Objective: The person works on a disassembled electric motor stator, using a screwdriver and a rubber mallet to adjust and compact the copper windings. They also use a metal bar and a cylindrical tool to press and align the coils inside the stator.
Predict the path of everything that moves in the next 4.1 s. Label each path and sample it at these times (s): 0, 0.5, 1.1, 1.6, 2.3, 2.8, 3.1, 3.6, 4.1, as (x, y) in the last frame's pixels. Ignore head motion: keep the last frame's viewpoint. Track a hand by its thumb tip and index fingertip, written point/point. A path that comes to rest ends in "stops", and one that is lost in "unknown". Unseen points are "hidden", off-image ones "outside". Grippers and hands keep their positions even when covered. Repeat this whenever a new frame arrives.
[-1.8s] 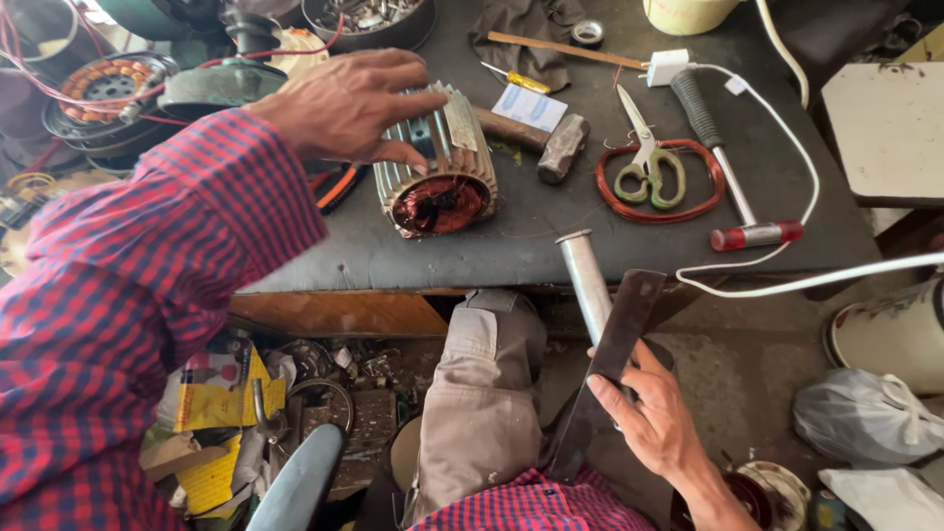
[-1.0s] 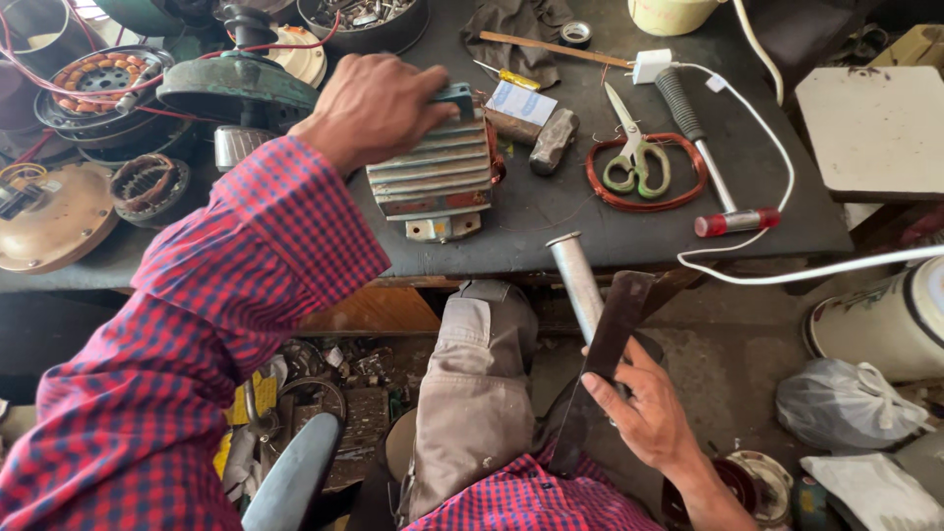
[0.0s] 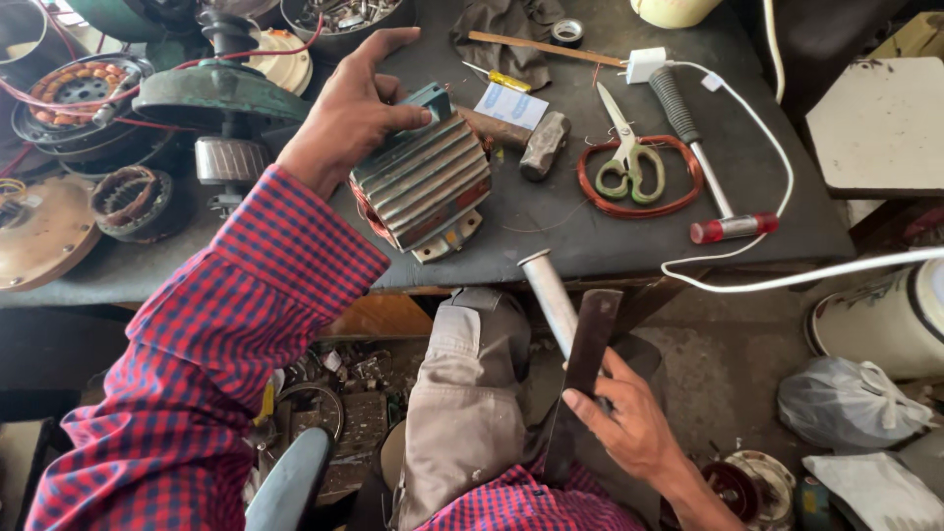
ribbed motor stator with copper windings: (422, 177) (425, 189) (429, 191) (442, 174) (451, 146) (451, 155) stops
flat dark metal bar: (580, 383) (584, 390) (575, 388) (584, 379) (601, 380) (614, 378) (623, 367) (621, 377) (608, 364)
silver flanged metal cylinder: (562, 324) (569, 327) (561, 328) (570, 312) (587, 316) (600, 315) (611, 313) (609, 317) (594, 306)
left hand: (425, 123)/(420, 34) (407, 165)/(431, 106) (403, 157)/(430, 136) (461, 110)/(465, 40) (486, 219)/(474, 184) (540, 249)/(537, 236) (535, 260)/(531, 234) (549, 243)/(533, 210) (538, 294)/(513, 244)
right hand: (569, 396)/(574, 399) (572, 401)/(577, 402) (566, 399)/(572, 406) (574, 388)/(581, 390) (589, 394)/(596, 388) (602, 389)/(603, 387) (607, 377)/(609, 385) (606, 388)/(612, 391) (596, 376)/(597, 372)

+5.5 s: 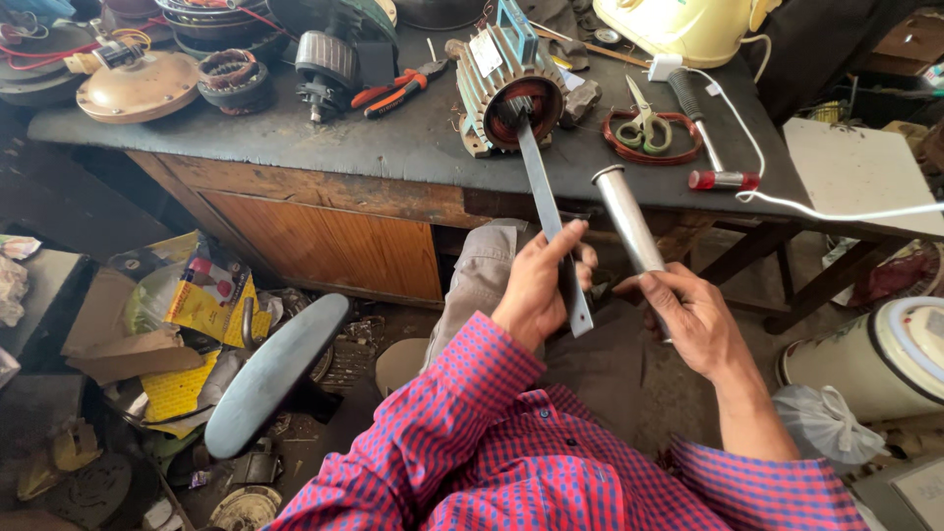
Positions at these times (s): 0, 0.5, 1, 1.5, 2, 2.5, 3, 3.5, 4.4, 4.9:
flat dark metal bar: (550, 218) (545, 180) (553, 175) (559, 173) (559, 174) (559, 173) (557, 174) (562, 178) stops
silver flanged metal cylinder: (639, 248) (637, 244) (632, 203) (605, 152) (620, 142) (626, 148) (622, 139) stops
left hand: (577, 224)/(579, 228) (571, 172)/(569, 168) (579, 155)/(581, 157) (582, 153)/(581, 153) (583, 148)/(575, 155) (582, 151)/(574, 158) (580, 152)/(573, 159) (585, 163)/(580, 162) (586, 160)/(579, 167) (590, 164)/(586, 160)
right hand: (645, 279)/(625, 290) (645, 275)/(619, 288) (630, 248)/(616, 249) (614, 195)/(620, 129) (630, 187)/(637, 126) (634, 195)/(642, 136) (630, 189)/(640, 126) (636, 186)/(642, 127) (637, 176)/(642, 116) (643, 178)/(644, 118)

